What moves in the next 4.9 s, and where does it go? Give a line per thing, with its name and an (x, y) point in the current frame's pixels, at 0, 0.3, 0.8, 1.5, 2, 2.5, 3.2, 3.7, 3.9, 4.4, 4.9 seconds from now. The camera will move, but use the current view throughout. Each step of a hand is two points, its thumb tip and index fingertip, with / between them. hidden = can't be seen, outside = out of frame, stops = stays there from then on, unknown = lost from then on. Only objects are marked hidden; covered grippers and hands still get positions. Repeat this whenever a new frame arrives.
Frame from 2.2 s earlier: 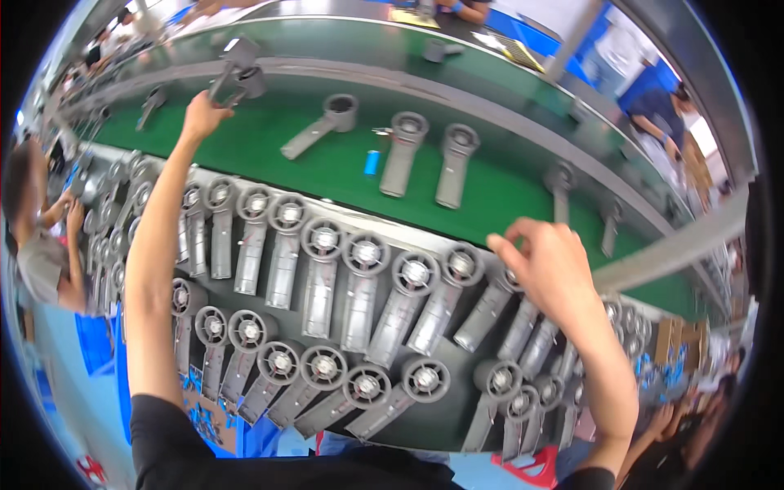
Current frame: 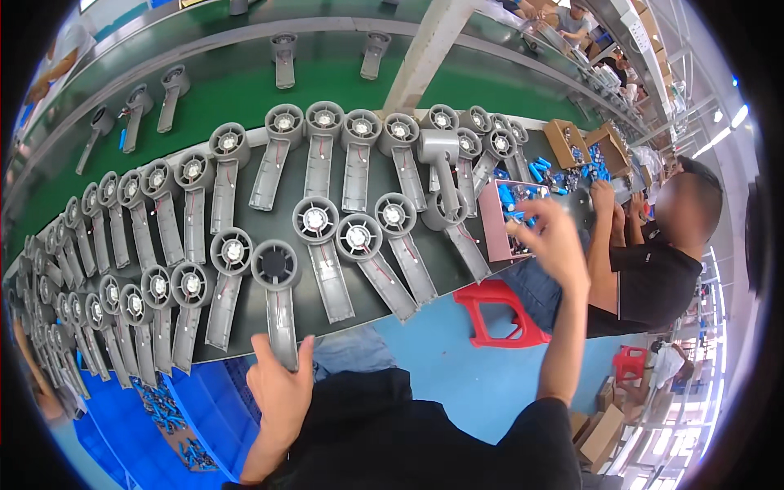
gray fan housing with black hub: (278, 294) (287, 281) (287, 281) (287, 281) (287, 281) (287, 281) (287, 281) (298, 286) (308, 235) (253, 63) (223, 75)
gray fan housing with black hub: (94, 137) (94, 137) (94, 137) (94, 137) (94, 137) (94, 137) (94, 137) (94, 137) (94, 137) (94, 137) (52, 177)
small circuit board with blue battery: hidden (552, 211) (307, 322) (287, 308) (277, 301) (288, 311) (286, 315) (289, 299) (244, 226) (189, 88) (189, 88)
left hand: (305, 346)/(275, 344) (320, 338)/(277, 316) (304, 327)/(286, 303) (291, 312)/(286, 303) (266, 313)/(262, 284) (284, 319)/(280, 292) (278, 316)/(279, 291) (276, 307)/(288, 288) (248, 198)/(270, 178) (178, 58)/(178, 64) (50, 208)/(43, 205)
right hand: (524, 210)/(529, 201) (549, 205)/(548, 198) (312, 304)/(308, 283) (305, 303)/(293, 294) (296, 298)/(292, 290) (298, 294)/(297, 287) (295, 297)/(291, 291) (337, 331)/(348, 330) (349, 276)/(358, 290) (261, 75)/(273, 85) (256, 81)/(279, 77)

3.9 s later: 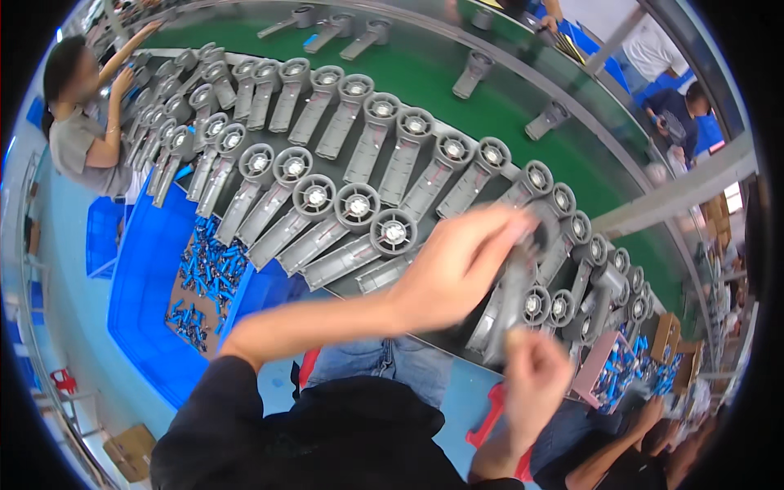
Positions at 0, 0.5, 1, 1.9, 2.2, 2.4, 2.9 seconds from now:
gray fan housing with black hub: (519, 276) (510, 98) (484, 88) hidden hidden hidden hidden
gray fan housing with black hub: (288, 22) (288, 22) (255, 33) (434, 273) (435, 290) (448, 287) (463, 300)
small circuit board with blue battery: (457, 225) (462, 78) (462, 78) hidden hidden hidden hidden
small circuit board with blue battery: hidden hidden hidden hidden hidden (613, 359) (641, 367)
left hand: (508, 219)/(523, 217) (454, 41)/(449, 45) (235, 51)/(229, 42) (367, 324)/(392, 293) (402, 339)/(418, 315) (422, 348)/(433, 313) (419, 321)/(429, 304)
right hand: (510, 322)/(504, 335) (509, 112)/(512, 127) (511, 117)/(526, 128) (626, 276)/(623, 288) (611, 371)/(618, 365) (611, 362)/(620, 353) (652, 365)/(643, 371)

